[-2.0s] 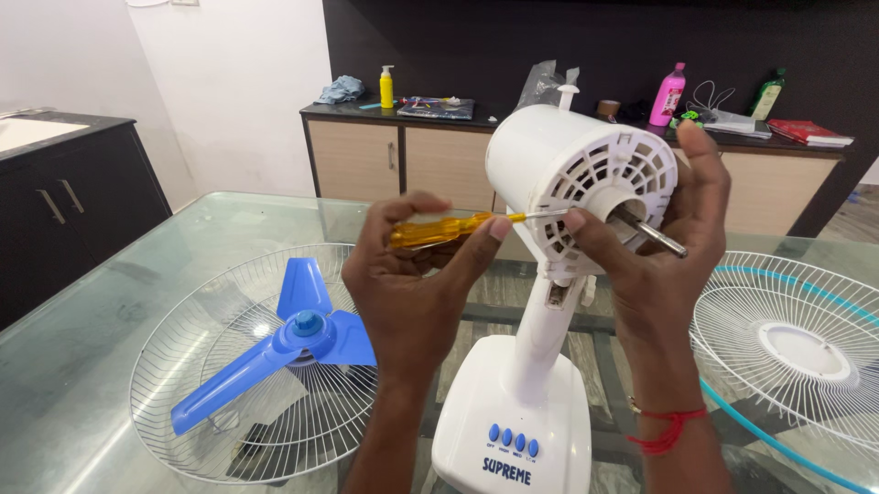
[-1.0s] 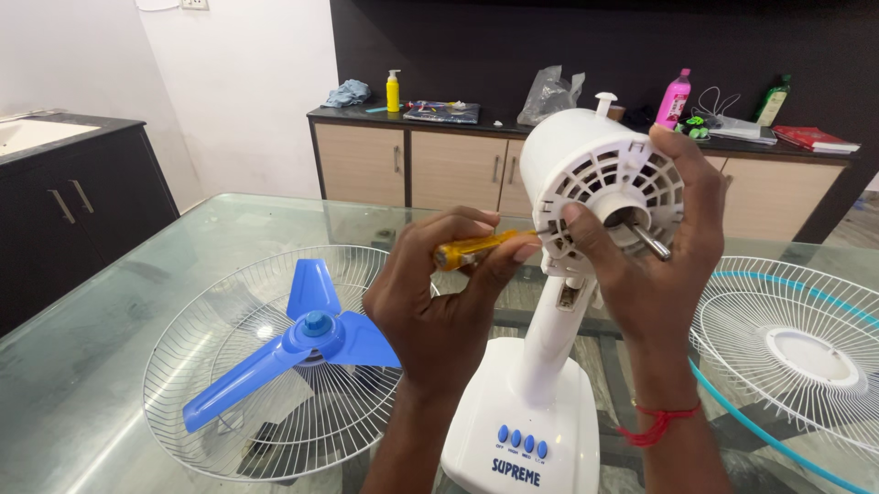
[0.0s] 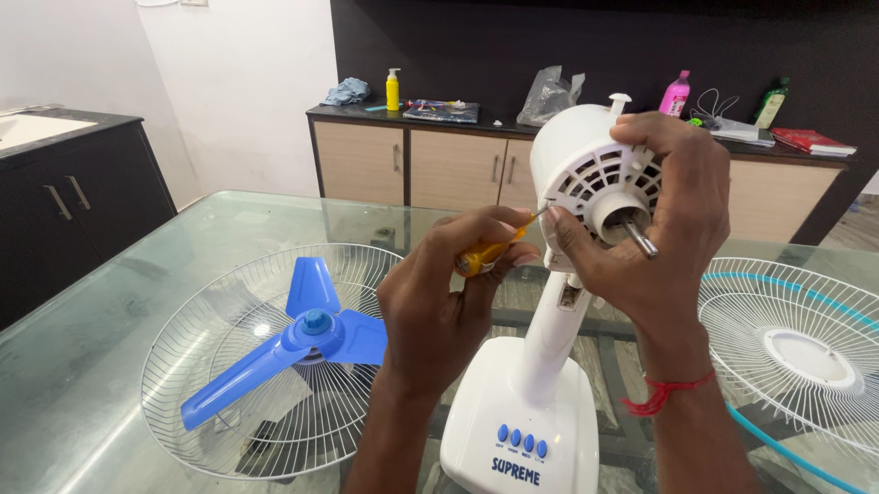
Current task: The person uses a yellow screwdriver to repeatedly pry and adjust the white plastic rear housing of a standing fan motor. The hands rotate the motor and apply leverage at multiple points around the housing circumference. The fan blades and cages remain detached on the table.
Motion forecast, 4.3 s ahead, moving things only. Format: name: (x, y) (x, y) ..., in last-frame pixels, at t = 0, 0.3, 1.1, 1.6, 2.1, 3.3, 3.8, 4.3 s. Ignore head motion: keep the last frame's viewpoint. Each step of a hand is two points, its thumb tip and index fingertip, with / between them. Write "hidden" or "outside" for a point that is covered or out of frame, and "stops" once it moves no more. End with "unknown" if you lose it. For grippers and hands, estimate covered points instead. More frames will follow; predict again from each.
yellow screwdriver: (500, 244) (500, 251) (509, 275) (519, 279) (536, 295) (470, 207) (479, 198) (481, 194)
white fan motor head: (597, 178) (595, 177) (593, 178) (593, 178) (597, 172) (590, 169) (587, 172) (580, 175)
left hand: (530, 251)/(503, 225) (532, 250)/(505, 232) (526, 259)/(527, 247) (528, 264)/(534, 252) (569, 274)/(557, 266) (472, 208)/(441, 178) (466, 196)/(427, 166) (465, 195)/(428, 154)
right hand: (558, 206)/(619, 145) (562, 210)/(598, 139) (559, 207)/(596, 150) (557, 208)/(595, 140) (569, 205)/(606, 150) (572, 220)/(617, 160) (569, 222)/(612, 158) (568, 233)/(607, 159)

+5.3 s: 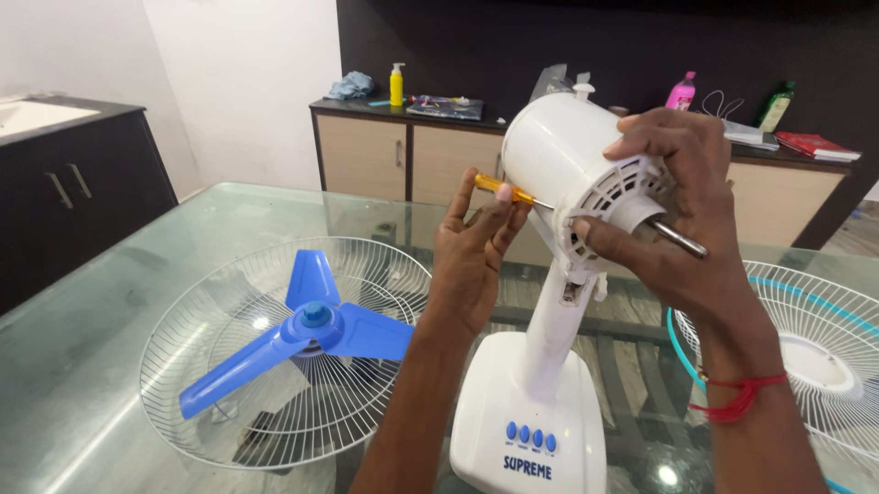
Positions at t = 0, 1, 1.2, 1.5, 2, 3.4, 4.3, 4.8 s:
yellow screwdriver: (511, 193) (491, 189) (513, 200) (511, 195) (506, 194) (480, 187) (487, 190) (460, 189)
left hand: (503, 198)/(477, 174) (494, 195)/(450, 158) (509, 197)/(493, 174) (510, 196)/(485, 168) (504, 192)/(477, 166) (480, 189)/(426, 156) (493, 193)/(442, 157) (462, 191)/(403, 169)
right hand: (573, 229)/(613, 160) (573, 226)/(619, 166) (574, 232)/(616, 168) (570, 231)/(618, 168) (572, 230)/(617, 167) (573, 227)/(620, 169) (578, 233)/(623, 166) (575, 230)/(636, 136)

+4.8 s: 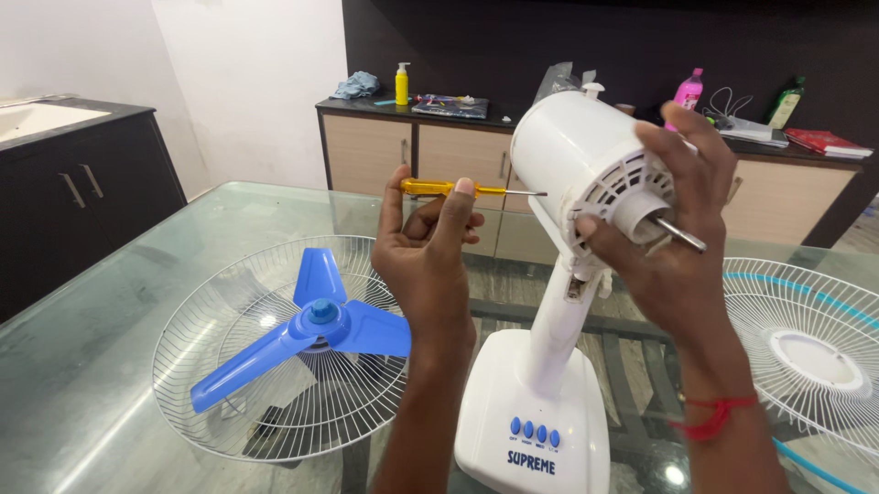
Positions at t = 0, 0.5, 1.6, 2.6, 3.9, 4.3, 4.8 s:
yellow screwdriver: (464, 188) (498, 216) (639, 315) (643, 332) (639, 329) (636, 329) (654, 321)
white fan motor head: (593, 170) (606, 189) (606, 189) (614, 189) stops
left hand: (466, 190)/(408, 168) (506, 229)/(453, 154) (555, 284)/(557, 222) (574, 277)/(565, 257) (573, 273)/(562, 255) (573, 275)/(565, 257) (574, 274)/(568, 260)
right hand: (578, 228)/(638, 135) (659, 281)/(728, 262) (589, 307)/(611, 286) (601, 304)/(642, 306) (599, 301)/(635, 306) (595, 302)/(630, 309) (612, 295)/(644, 298)

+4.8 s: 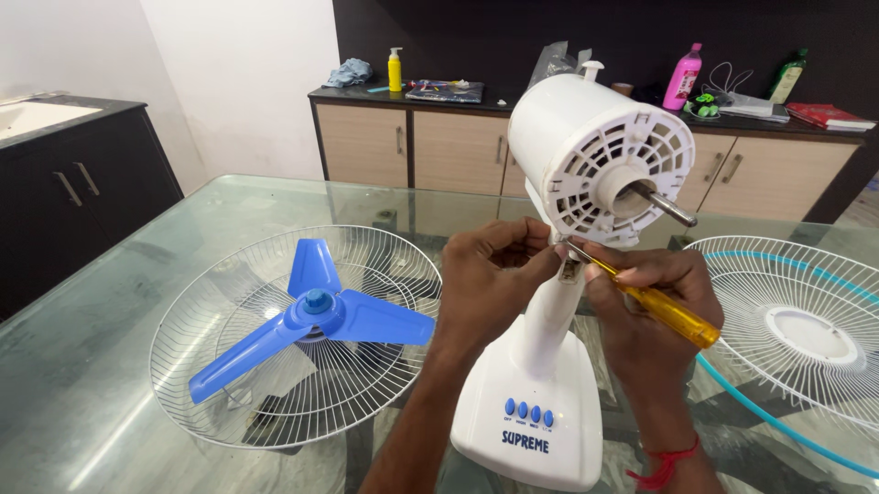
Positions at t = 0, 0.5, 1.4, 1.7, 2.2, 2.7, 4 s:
yellow screwdriver: (640, 292) (624, 298) (543, 276) (485, 224) (473, 204) (477, 206) (504, 209)
left hand: (560, 249)/(554, 235) (560, 247)/(554, 237) (566, 300)/(564, 266) (461, 205)/(470, 190) (441, 186)/(451, 179) (445, 189)/(456, 167) (483, 192)/(489, 188)
right hand: (598, 268)/(630, 270) (581, 276)/(615, 278) (546, 294)/(566, 275) (593, 262)/(672, 218) (573, 240)/(658, 171) (576, 238)/(660, 175) (574, 246)/(640, 204)

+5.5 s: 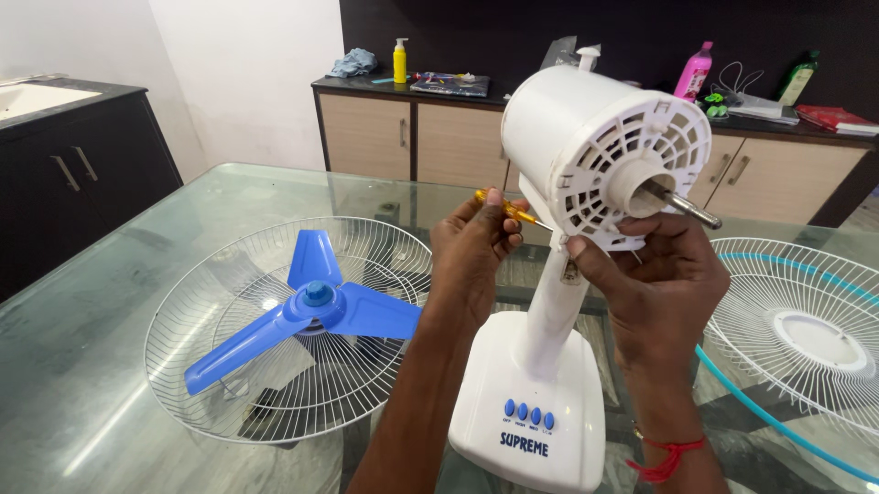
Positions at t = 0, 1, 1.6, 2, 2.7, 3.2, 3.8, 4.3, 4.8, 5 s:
yellow screwdriver: (511, 210) (482, 197) (626, 282) (824, 247) (785, 278) (720, 330) (785, 325) (695, 333) (646, 334) (645, 334)
white fan motor head: (607, 156) (626, 152) (626, 152) (633, 148) (634, 162) stops
left hand: (496, 189)/(507, 195) (471, 165)/(442, 160) (667, 312)/(621, 243) (619, 251)/(559, 175) (561, 227)/(534, 175) (632, 247)/(541, 149) (628, 247)/(588, 210) (629, 247)/(598, 214) (633, 241)/(606, 221) (632, 239)/(604, 218)
right hand: (580, 241)/(621, 222) (681, 251)/(707, 262) (635, 301)/(657, 268) (749, 232)/(762, 219) (717, 255)/(742, 247) (676, 286)/(725, 294) (749, 279)/(759, 252) (701, 306)/(697, 292) (630, 333)/(647, 313) (627, 312)/(641, 311)

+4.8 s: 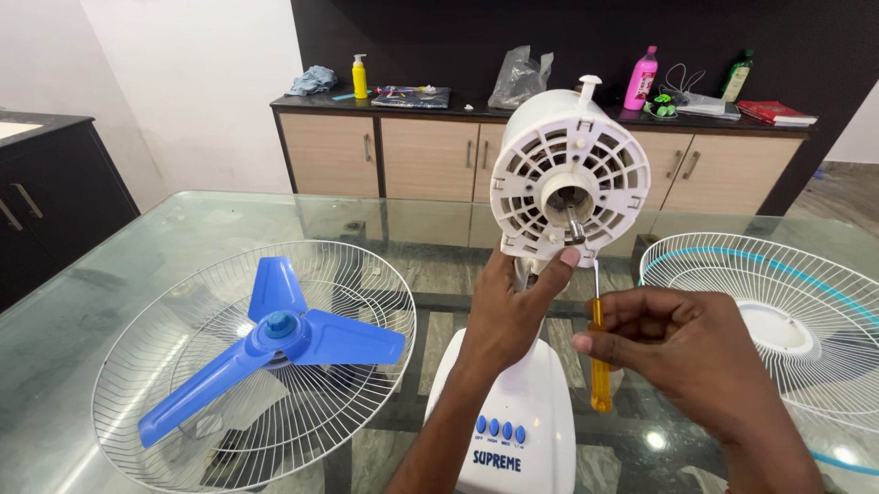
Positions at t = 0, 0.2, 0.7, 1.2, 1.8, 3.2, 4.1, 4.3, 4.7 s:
yellow screwdriver: (599, 343) (596, 345) (598, 343) (592, 338) (610, 341) (572, 336) (586, 345) (574, 344) (593, 294)
white fan motor head: (570, 177) (570, 174) (565, 173) (564, 168) (573, 173) (552, 175) (545, 177) stops
left hand: (574, 255)/(552, 235) (573, 253)/(549, 231) (577, 258)/(514, 227) (562, 243)/(531, 254) (535, 246)/(542, 275) (526, 239)/(539, 261) (520, 240)/(532, 259) stops
right hand: (582, 344)/(599, 322) (576, 325)/(592, 321) (584, 319)/(588, 311) (583, 313)/(583, 305) (592, 321)/(597, 307) (558, 316)/(560, 300) (584, 303)/(572, 296) (566, 317)/(562, 294) (581, 310)/(587, 276)

